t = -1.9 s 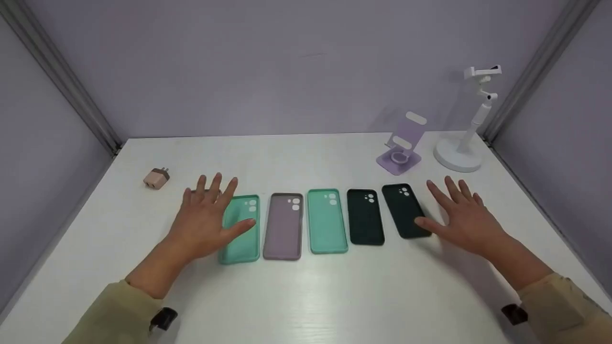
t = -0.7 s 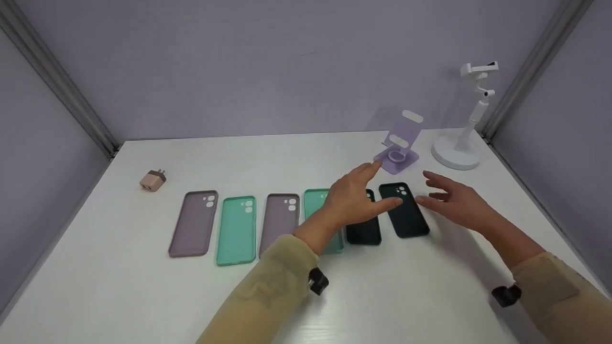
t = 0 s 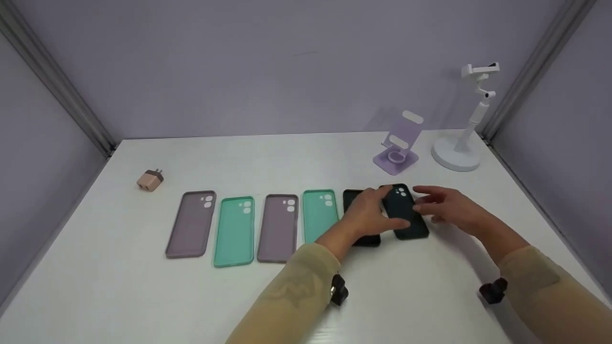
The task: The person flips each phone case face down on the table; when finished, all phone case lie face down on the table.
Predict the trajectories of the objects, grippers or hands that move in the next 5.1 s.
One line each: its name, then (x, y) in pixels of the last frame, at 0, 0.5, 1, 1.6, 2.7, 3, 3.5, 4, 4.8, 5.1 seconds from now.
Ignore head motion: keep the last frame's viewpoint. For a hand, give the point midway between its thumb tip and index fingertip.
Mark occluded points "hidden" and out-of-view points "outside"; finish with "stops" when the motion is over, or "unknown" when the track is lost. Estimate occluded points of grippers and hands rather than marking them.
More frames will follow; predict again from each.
left hand: (398, 202) (396, 212) (396, 211) (394, 209) (398, 200) (398, 201) (404, 202) (408, 201) (412, 209) (412, 211)

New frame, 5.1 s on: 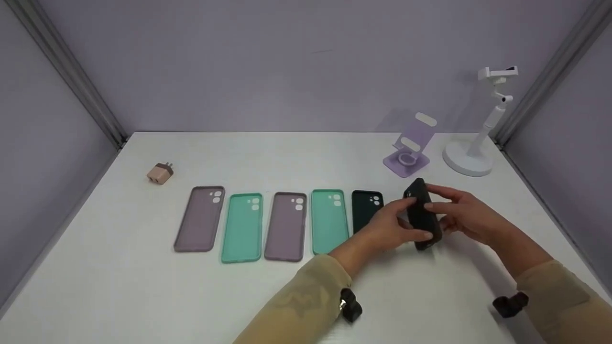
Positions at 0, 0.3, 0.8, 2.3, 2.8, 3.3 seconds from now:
left hand: (422, 215) (421, 214) (413, 203) (412, 212) stops
right hand: (424, 194) (429, 191) (435, 191) (431, 206) stops

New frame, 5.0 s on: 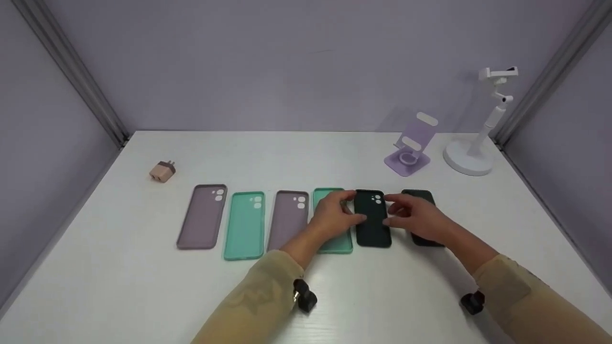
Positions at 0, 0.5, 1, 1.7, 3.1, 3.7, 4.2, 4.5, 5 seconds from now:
dark green phone case: (372, 218) (372, 219) (372, 218) (374, 217) (374, 212) (374, 215) (376, 216) (379, 215) (385, 214)
left hand: (360, 202) (360, 205) (359, 206) (361, 201) (363, 196) (370, 197) (375, 201) (379, 203) (386, 207)

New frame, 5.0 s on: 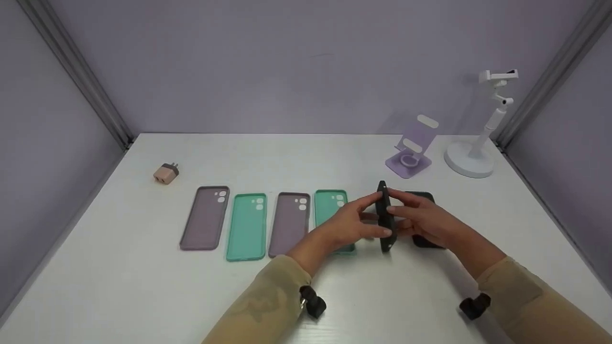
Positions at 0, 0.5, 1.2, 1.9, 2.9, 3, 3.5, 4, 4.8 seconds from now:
left hand: (387, 209) (388, 211) (382, 205) (372, 198) (371, 207) (370, 208) (371, 209) (369, 209) (328, 196)
right hand: (386, 197) (390, 196) (397, 192) (403, 192) (395, 206) (394, 207) (394, 210) (394, 211) (377, 201)

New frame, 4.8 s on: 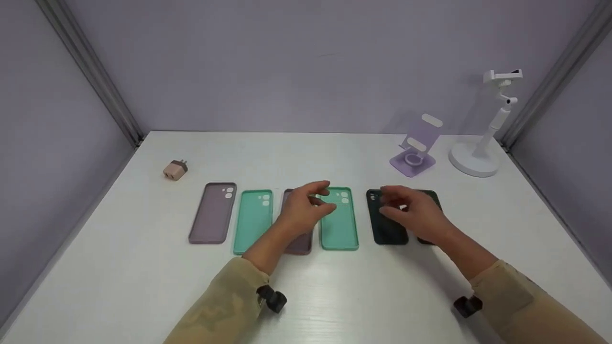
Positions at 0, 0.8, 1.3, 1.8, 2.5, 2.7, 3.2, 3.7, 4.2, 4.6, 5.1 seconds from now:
left hand: (333, 192) (325, 201) (327, 204) (327, 206) (324, 206) (323, 205) (326, 199) (330, 195) (331, 194) (335, 193) (348, 196)
right hand: (382, 198) (352, 209) (352, 212) (352, 213) (350, 214) (350, 214) (351, 214) (350, 213) (347, 211) (347, 199) (351, 195)

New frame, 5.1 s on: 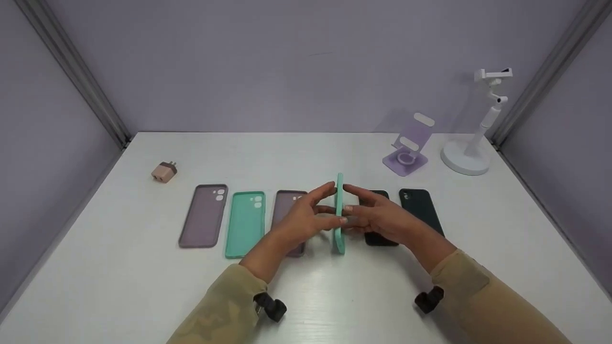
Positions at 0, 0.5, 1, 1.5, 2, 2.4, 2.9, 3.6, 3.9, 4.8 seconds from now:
left hand: (341, 197) (347, 202) (347, 205) (337, 199) (326, 191) (326, 195) (329, 201) stops

